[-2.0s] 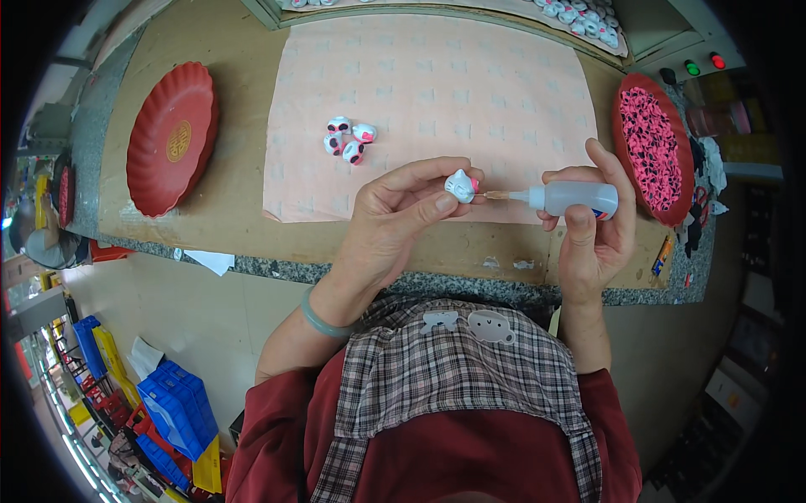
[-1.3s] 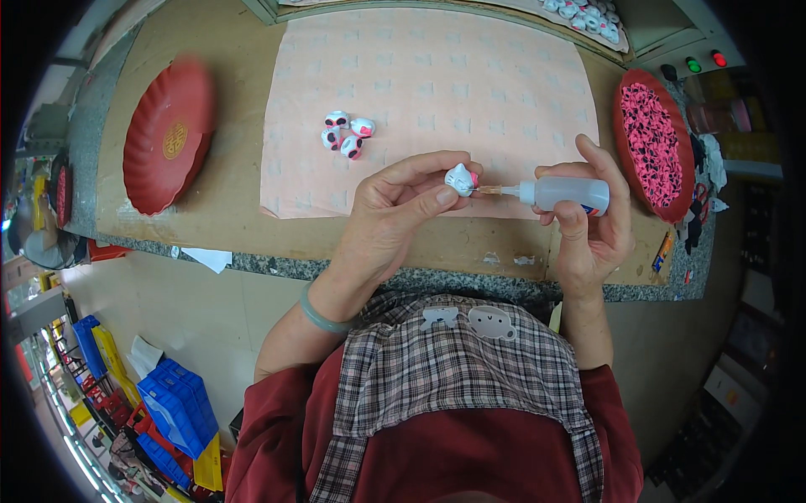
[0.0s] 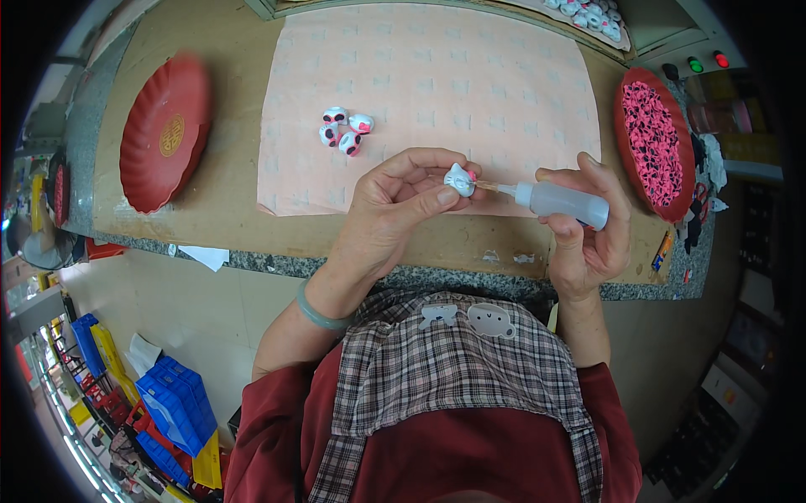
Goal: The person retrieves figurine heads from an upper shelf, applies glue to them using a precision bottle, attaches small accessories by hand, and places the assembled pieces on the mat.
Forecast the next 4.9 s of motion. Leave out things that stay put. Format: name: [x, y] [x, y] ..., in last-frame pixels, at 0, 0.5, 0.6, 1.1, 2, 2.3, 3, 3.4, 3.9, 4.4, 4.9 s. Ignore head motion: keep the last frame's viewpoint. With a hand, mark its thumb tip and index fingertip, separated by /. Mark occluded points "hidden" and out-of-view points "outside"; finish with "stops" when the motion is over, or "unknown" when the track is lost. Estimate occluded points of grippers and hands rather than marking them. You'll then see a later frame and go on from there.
translucent precision glue bottle: [562, 204] [562, 205] [561, 204] [558, 205] [546, 201] [544, 202] [555, 200] [553, 202] stops
left hand: [455, 190]/[464, 160] [456, 192]/[464, 161] [455, 192]/[464, 161] [450, 188]/[457, 158] [449, 185]/[455, 154] [449, 185]/[454, 154] [441, 181]/[455, 153] [437, 181]/[453, 153] stops
right hand: [547, 220]/[581, 157] [542, 222]/[578, 160] [542, 222]/[577, 161] [538, 223]/[578, 163] [524, 219]/[561, 161] [523, 219]/[561, 161] [537, 213]/[569, 156] unknown

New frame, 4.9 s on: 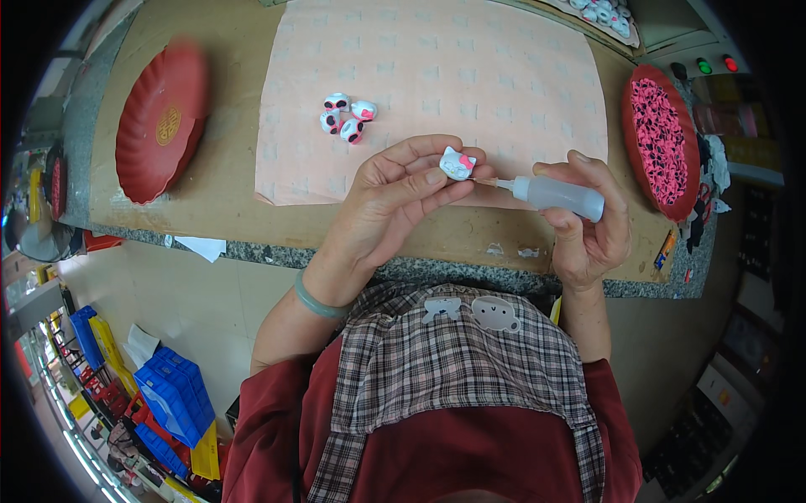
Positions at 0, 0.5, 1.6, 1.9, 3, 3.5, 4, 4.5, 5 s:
translucent precision glue bottle: [558, 196] [569, 146] outside outside [556, 160] [544, 186] [539, 191] [531, 195] [525, 198]
white cat figurine head with pink bow: [457, 163] [446, 160] [432, 155] [442, 162] [455, 156] [462, 165] [465, 165] [466, 171] [464, 176]
tiny pink and black sunglasses: hidden hidden hidden hidden [509, 158] [485, 186] [479, 179] [472, 182] [466, 183]
left hand: [442, 166]/[462, 139] [431, 167]/[449, 139] [419, 160]/[435, 134] [423, 165]/[443, 141] [439, 167]/[451, 135] [452, 177]/[463, 143] [455, 182]/[464, 145] [463, 191]/[473, 152] unknown
right hand: [540, 210]/[575, 154] [554, 148]/[568, 124] outside outside [524, 156]/[516, 146] [500, 185]/[494, 173] [499, 183]/[495, 173] [491, 183]/[491, 173] [485, 184]/[489, 177]

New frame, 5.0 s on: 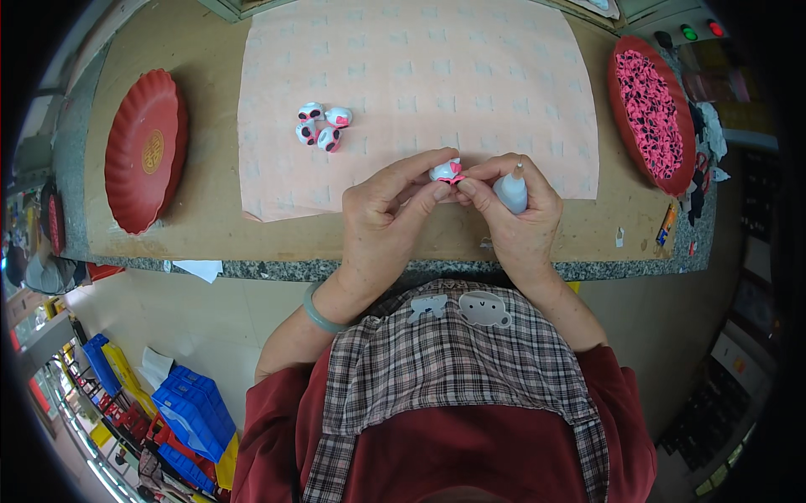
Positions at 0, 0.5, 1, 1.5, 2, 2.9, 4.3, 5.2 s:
translucent precision glue bottle: [511, 190] [505, 184] [501, 171] [497, 178] [495, 174] [494, 175] [490, 156] [501, 145]
white cat figurine head with pink bow: [446, 173] [445, 178] [445, 176] [442, 173] [441, 170] [440, 169] [429, 159] [441, 153]
tiny pink and black sunglasses: [450, 180] [448, 186] [450, 183] [447, 182] hidden hidden [434, 166] [444, 157]
right hand: [469, 180]/[472, 172] [466, 185]/[477, 166] [464, 181]/[472, 166] [456, 182]/[458, 162] [453, 179]/[457, 167] [450, 177]/[458, 167] [444, 160]/[445, 152] [454, 149]/[458, 146]

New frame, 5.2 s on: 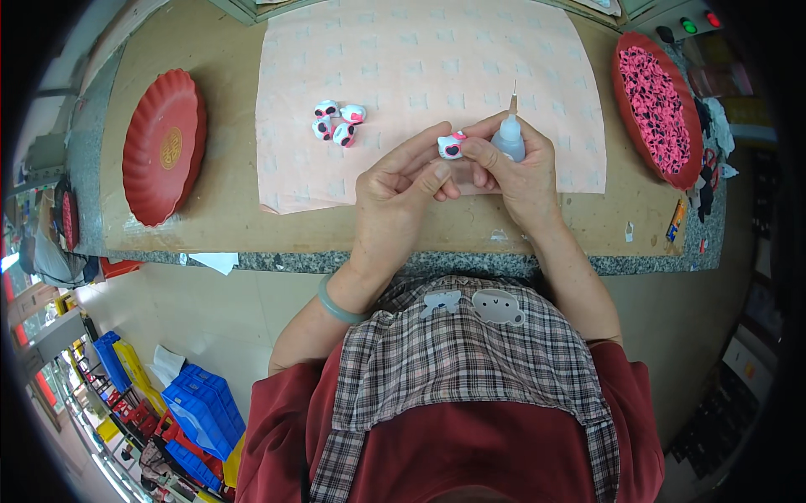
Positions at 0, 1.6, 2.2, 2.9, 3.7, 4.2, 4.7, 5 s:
translucent precision glue bottle: [509, 138] hidden [526, 155] [519, 158] [515, 161] [542, 148] [576, 150] [579, 146]
white cat figurine head with pink bow: [451, 146] [428, 154] [361, 149] [331, 130] [299, 112] stops
tiny pink and black sunglasses: [455, 150] [428, 162] hidden hidden hidden [302, 105] stops
white cat figurine head with pink bow: hidden hidden hidden hidden outside [445, 90] [461, 139] [459, 138]
left hand: [447, 161]/[446, 130] [436, 170]/[435, 139] [368, 164]/[367, 132] [315, 42]/[311, 17] outside [448, 102]/[453, 72] [444, 137]/[466, 111] [450, 150]/[464, 112]

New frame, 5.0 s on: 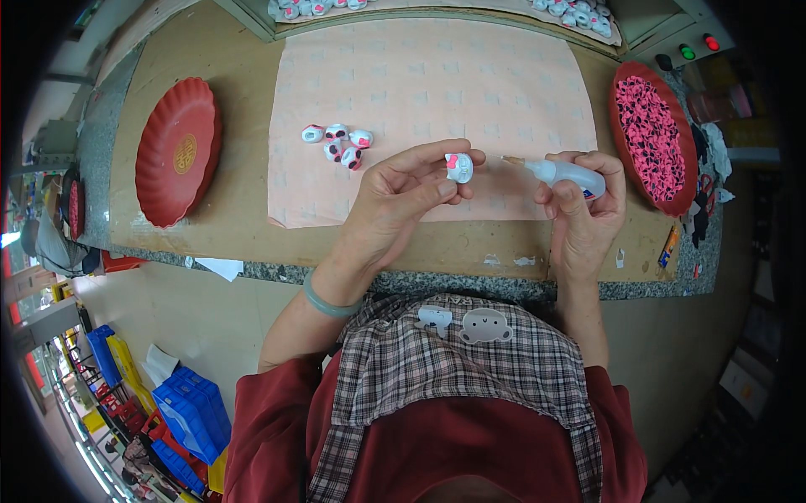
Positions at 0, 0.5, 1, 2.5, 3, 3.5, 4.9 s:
translucent precision glue bottle: [569, 177] [571, 177] [573, 179] [557, 188] [557, 195] [554, 195] [545, 208]
left hand: [448, 178]/[464, 143] [448, 176]/[463, 146] [450, 183]/[466, 149] [459, 193]/[470, 158] [459, 192]/[467, 156] [459, 194]/[470, 159] [456, 189]/[458, 154]
right hand: [556, 182]/[580, 156] [563, 179]/[575, 148] [571, 180]/[582, 141] [543, 197]/[570, 151] [551, 207]/[577, 155] [546, 207]/[573, 156] [515, 225]/[562, 180]

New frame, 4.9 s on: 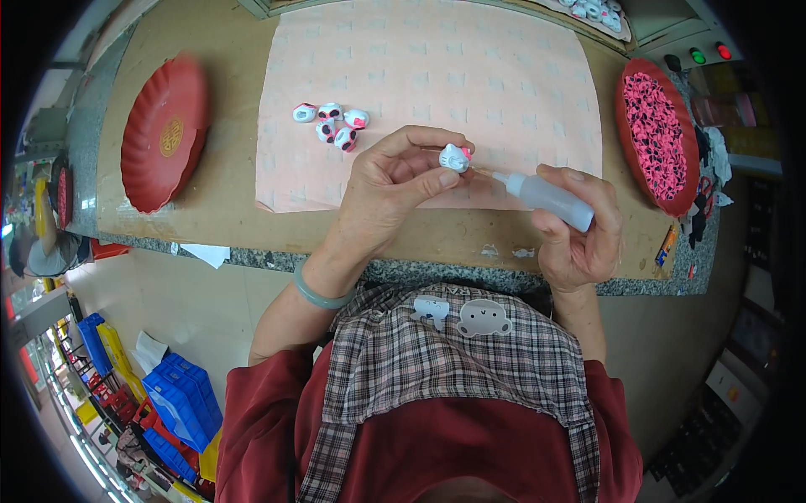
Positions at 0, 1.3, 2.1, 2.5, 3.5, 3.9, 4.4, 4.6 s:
left hand: [456, 175]/[460, 139] [443, 161]/[459, 134] [443, 159]/[457, 132] unknown
right hand: [519, 216]/[571, 173] [529, 207]/[577, 167] [531, 200]/[567, 159] [537, 200]/[570, 160] [538, 197]/[569, 158] [534, 197]/[564, 159] [540, 193]/[571, 157] [533, 193]/[571, 158]

